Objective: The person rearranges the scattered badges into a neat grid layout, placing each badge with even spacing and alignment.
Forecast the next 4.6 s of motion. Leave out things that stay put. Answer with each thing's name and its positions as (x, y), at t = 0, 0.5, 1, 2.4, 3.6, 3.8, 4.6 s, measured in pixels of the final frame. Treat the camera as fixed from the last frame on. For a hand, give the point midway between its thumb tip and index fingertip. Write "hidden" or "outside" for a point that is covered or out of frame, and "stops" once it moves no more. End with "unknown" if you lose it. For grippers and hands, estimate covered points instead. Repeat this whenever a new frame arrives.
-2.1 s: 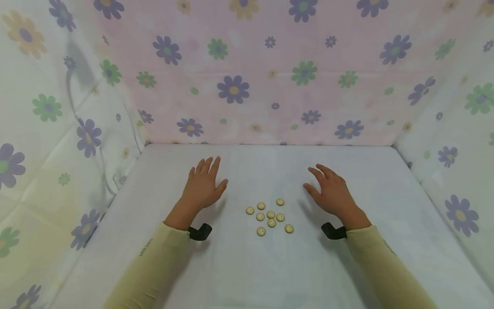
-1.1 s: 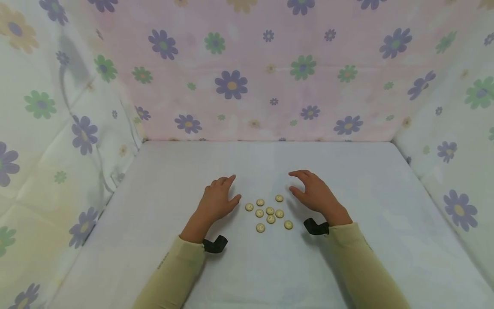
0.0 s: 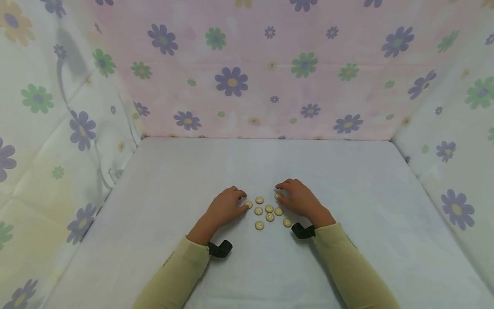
round cream badge: (278, 196) (279, 195) (279, 196) (278, 174) (284, 168) stops
right hand: (272, 193) (272, 197) (272, 198) (272, 176) (279, 169) stops

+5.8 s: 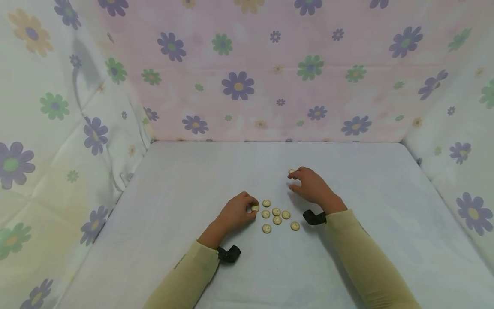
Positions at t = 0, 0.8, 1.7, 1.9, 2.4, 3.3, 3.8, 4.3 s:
round cream badge: (286, 215) (286, 215) (286, 215) (286, 214) (285, 214) (286, 212) (285, 204) (284, 198)
right hand: (285, 183) (284, 199) (280, 213) (281, 215) (280, 217) (281, 214) (279, 206) (278, 200)

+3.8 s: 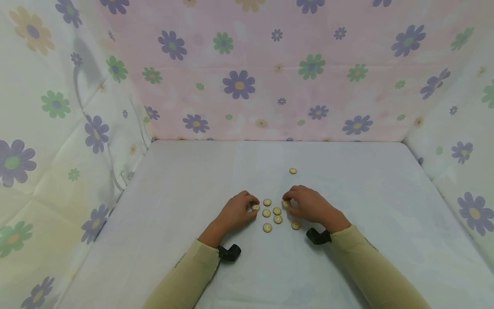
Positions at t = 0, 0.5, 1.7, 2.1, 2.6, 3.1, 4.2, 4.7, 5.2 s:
round cream badge: (286, 203) (285, 197) (284, 183) (284, 179) (284, 175) (283, 172) stops
right hand: (280, 206) (279, 199) (279, 184) (279, 180) (278, 175) (278, 172) (277, 170) (278, 172) (274, 180)

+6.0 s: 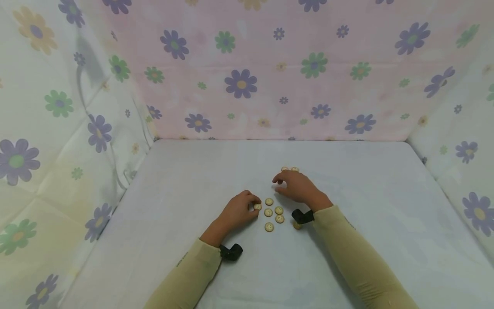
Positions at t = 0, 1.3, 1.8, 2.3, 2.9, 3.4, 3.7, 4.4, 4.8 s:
round cream badge: (269, 202) (269, 201) (269, 202) (268, 201) (270, 195) (274, 189) (275, 185) (276, 177) (275, 175)
right hand: (270, 186) (260, 203) (261, 203) (262, 202) (263, 196) (267, 190) (269, 186) (269, 178) (269, 174)

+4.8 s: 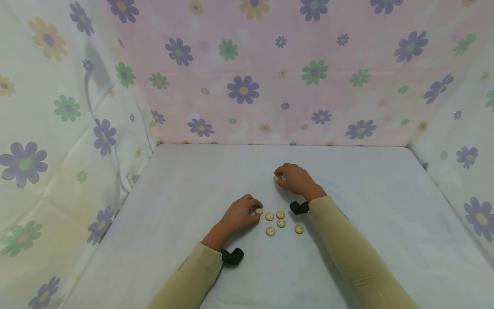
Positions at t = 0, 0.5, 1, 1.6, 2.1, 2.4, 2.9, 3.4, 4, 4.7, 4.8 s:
right hand: (270, 178) (270, 175) (269, 174) (270, 173) (270, 174) (271, 175) (273, 178) (274, 183) (275, 192) (275, 204) (274, 205)

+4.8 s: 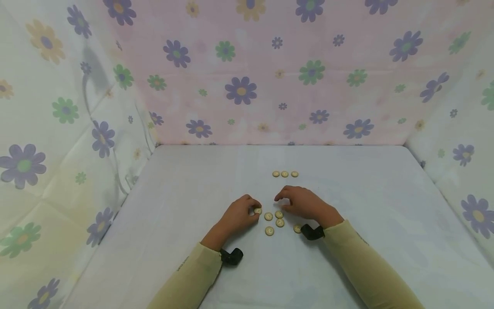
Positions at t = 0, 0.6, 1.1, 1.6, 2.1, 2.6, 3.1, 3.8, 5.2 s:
round cream badge: (279, 214) (279, 214) (278, 216) (279, 216) (280, 212) (278, 205) (277, 196) (278, 189) (276, 182)
right hand: (273, 205) (271, 217) (270, 219) (273, 217) (273, 214) (272, 207) (271, 197) (271, 189) (269, 182)

